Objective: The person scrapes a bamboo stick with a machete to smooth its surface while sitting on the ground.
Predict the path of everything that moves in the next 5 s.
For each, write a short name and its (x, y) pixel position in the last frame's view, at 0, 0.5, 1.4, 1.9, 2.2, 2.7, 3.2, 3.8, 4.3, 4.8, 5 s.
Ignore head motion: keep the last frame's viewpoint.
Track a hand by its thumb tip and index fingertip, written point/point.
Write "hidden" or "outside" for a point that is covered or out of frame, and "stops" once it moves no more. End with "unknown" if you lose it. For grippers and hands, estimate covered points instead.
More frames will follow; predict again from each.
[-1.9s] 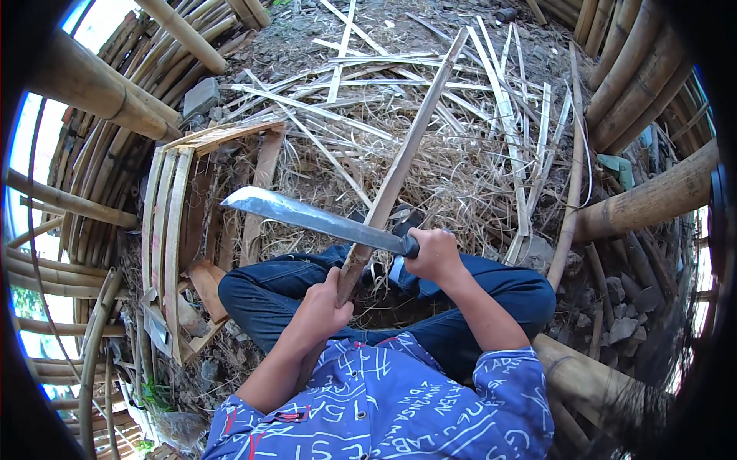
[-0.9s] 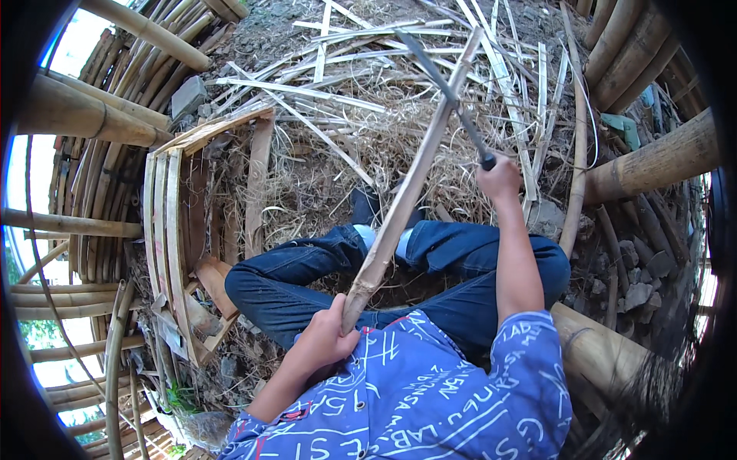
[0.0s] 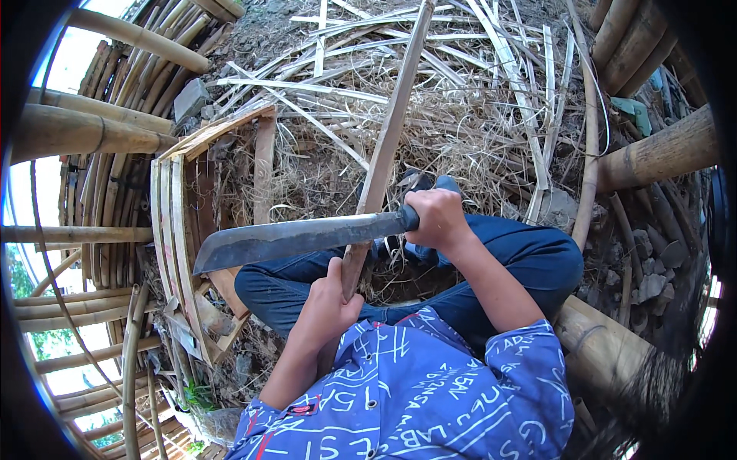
machete with dark handle: (325, 232) (438, 85) (314, 242) (400, 113) (345, 149) (333, 202) (339, 186) (324, 226) (331, 245) (348, 177) (327, 259)
long flat bamboo stick: (379, 175) (390, 186) (381, 188) (389, 193) (379, 188) (379, 187) (373, 195) (381, 206) (381, 215) (384, 207) (390, 217)
left hand: (355, 293)/(343, 263) (356, 315)/(344, 290) (353, 305)/(360, 283) (353, 319)/(357, 296) (348, 318)/(351, 293) (347, 320)/(349, 299) (345, 321)/(348, 305) (363, 316)/(361, 306) (367, 337)/(358, 314) (365, 337)/(358, 311) (361, 339)/(355, 315)
right hand: (410, 221)/(412, 208) (472, 154)/(474, 152) (407, 236)/(408, 224) (453, 168)/(455, 164) (433, 197)/(436, 189) (423, 207)/(426, 200) (428, 185)/(428, 174) (405, 236)/(409, 224) (412, 249)/(415, 237) (426, 225)/(427, 216) (412, 267)/(413, 256)

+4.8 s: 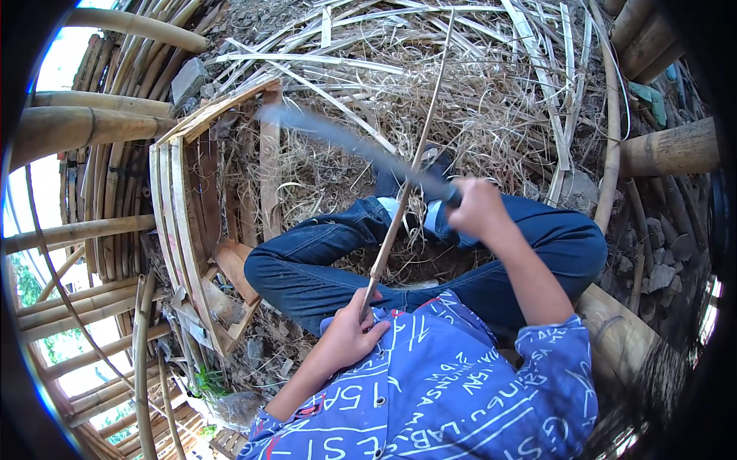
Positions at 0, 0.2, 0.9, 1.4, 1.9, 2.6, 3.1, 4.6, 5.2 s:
machete with dark handle: (368, 151) (345, 239) (361, 181) (418, 116) (353, 245) (351, 226) (364, 192) (465, 104) (360, 229)
long flat bamboo stick: (409, 184) (415, 195) (396, 189) (419, 185) (406, 190) (410, 184) (402, 185) (441, 216) (422, 204)
left hand: (388, 324)/(380, 296) (383, 326)/(376, 300) (373, 330)/(365, 304) (378, 324)/(369, 309) (369, 306)/(369, 302) (373, 309)/(373, 301) (379, 318)/(373, 306) (393, 327)/(376, 312) (384, 316)/(370, 300)
right hand: (452, 204)/(453, 193) (437, 249)/(438, 237) (448, 188)/(451, 180) (473, 177)/(475, 171) (428, 252)/(430, 241) (437, 252)/(440, 244) (455, 203)/(458, 194) (514, 161)/(518, 162) (446, 247)/(451, 240)

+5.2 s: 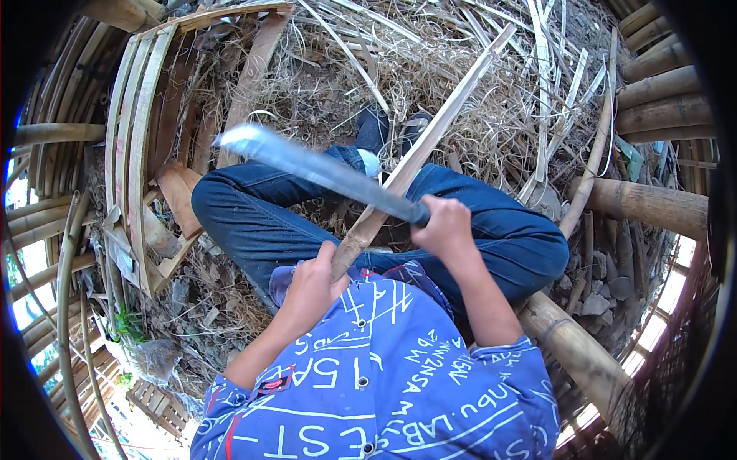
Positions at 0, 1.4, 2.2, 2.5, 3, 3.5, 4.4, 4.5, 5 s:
machete with dark handle: (334, 175) (341, 157) (382, 115) (301, 198) (340, 173) (433, 104) (333, 196) (371, 146) (468, 102)
long flat bamboo stick: (411, 164) (398, 152) (399, 156) (401, 151) (403, 162) (411, 185) (410, 168) (408, 182) (420, 202)
left hand: (345, 273)/(333, 253) (339, 273)/(327, 254) (341, 268)/(329, 249) (343, 258)/(333, 249) (343, 265)/(331, 245) (341, 285)/(332, 263) (341, 273)/(331, 253) (341, 280)/(332, 258) (341, 292)/(334, 270)
right hand: (420, 214)/(426, 209) (430, 195)/(435, 187) (437, 194)/(440, 190) (392, 242)/(402, 231) (421, 219)/(431, 210) (481, 159)/(488, 156) (416, 226)/(426, 215) (437, 205)/(446, 197) (502, 156)/(509, 152)

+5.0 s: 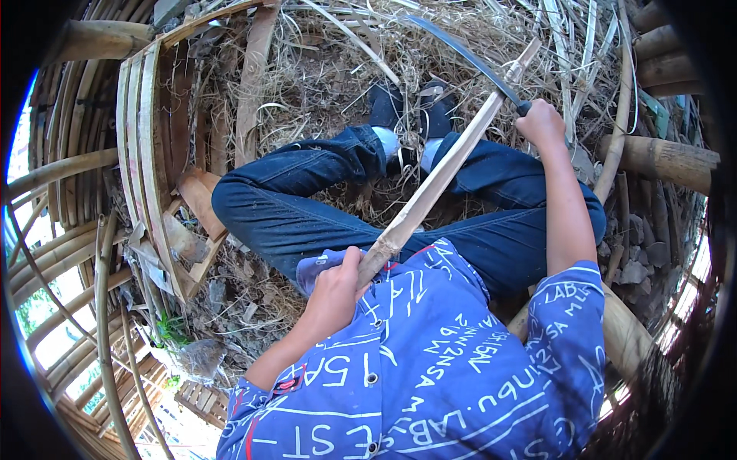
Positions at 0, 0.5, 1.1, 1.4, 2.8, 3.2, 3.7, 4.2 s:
machete with dark handle: (478, 63) (339, 182) (339, 192) (345, 185) (360, 166) (428, 97) (340, 175) (410, 110)
long flat bamboo stick: (441, 176) (433, 132) (417, 136) (417, 138) (414, 140) (385, 145) (413, 123) (406, 126)
left hand: (369, 279)/(359, 257) (362, 255)/(351, 236) (361, 254)/(348, 233) (362, 253)/(348, 233) (359, 255)/(345, 234) (341, 261)/(330, 244) (353, 243)/(341, 225) (350, 249)/(336, 231)
right hand: (524, 117)/(530, 112) (431, 216)/(437, 205) (425, 202)/(434, 190) (436, 195)/(442, 182) (443, 182)/(449, 169) (496, 148)/(501, 141) (427, 201)/(433, 189) (483, 154)/(487, 145)

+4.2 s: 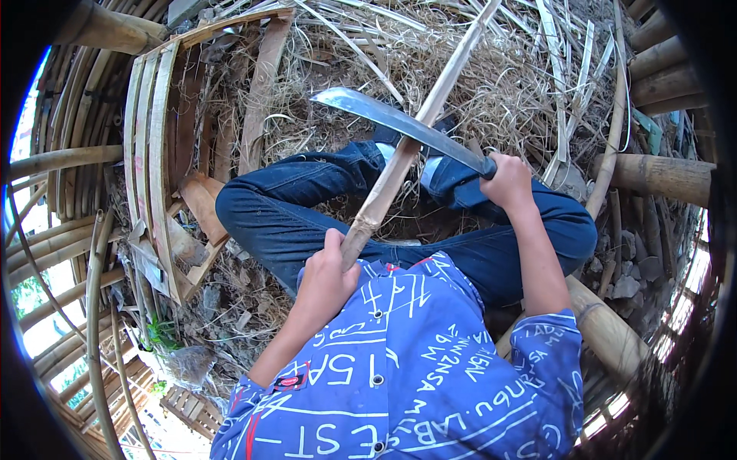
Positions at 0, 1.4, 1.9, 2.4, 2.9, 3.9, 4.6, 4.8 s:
machete with dark handle: (415, 129) (403, 112) (462, 68) (409, 118) (442, 85) (404, 110) (465, 80) (472, 70)
long flat bamboo stick: (411, 143) (423, 136) (440, 145) (429, 114) (426, 115) (428, 122) (432, 143) (429, 144)
left hand: (352, 258)/(340, 240) (370, 254)/(348, 245) (365, 268)/(347, 259) (356, 256)/(342, 247) (360, 260)/(353, 248) (327, 263)/(318, 254) (307, 291)/(300, 275) (306, 289)/(301, 275)
right hand: (481, 173)/(486, 164) (478, 151)/(484, 140) (507, 132)/(513, 125) (488, 159)/(492, 150) (501, 136)/(509, 133) (477, 158)/(482, 150) (523, 129)/(526, 122) (528, 128)/(532, 122)

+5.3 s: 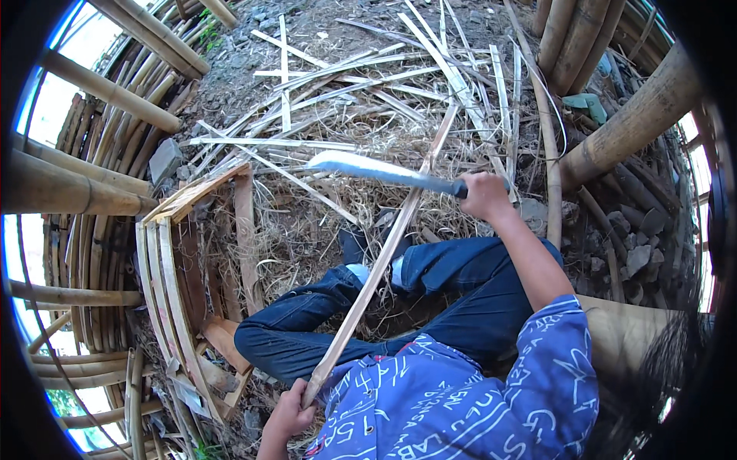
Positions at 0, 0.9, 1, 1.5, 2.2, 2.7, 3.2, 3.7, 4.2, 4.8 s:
machete with dark handle: (394, 174) (449, 127) (442, 141) (491, 123) (452, 121) (435, 137) (425, 140) (422, 143) (426, 134) (443, 99)
long flat bamboo stick: (386, 255) (383, 276) (380, 274) (386, 238) (246, 156) (168, 200) (151, 214) (165, 210) (198, 244) (284, 164)
left hand: (313, 400)/(308, 389) (298, 420)/(295, 397) (296, 417)/(294, 391) (285, 419)/(282, 395) (285, 304)/(286, 298) (229, 352)/(236, 327) (214, 327)/(208, 323) (192, 320)/(196, 317) (209, 328)/(191, 324) (267, 302)/(251, 300)
right hand: (465, 196)/(466, 187) (494, 166)/(496, 162) (490, 176)/(491, 171) (519, 163)/(521, 164) (477, 180)/(481, 182) (468, 183)/(470, 182) (466, 184)/(471, 184) (464, 188)/(469, 187) (466, 183)/(471, 183) (453, 178)/(463, 182)

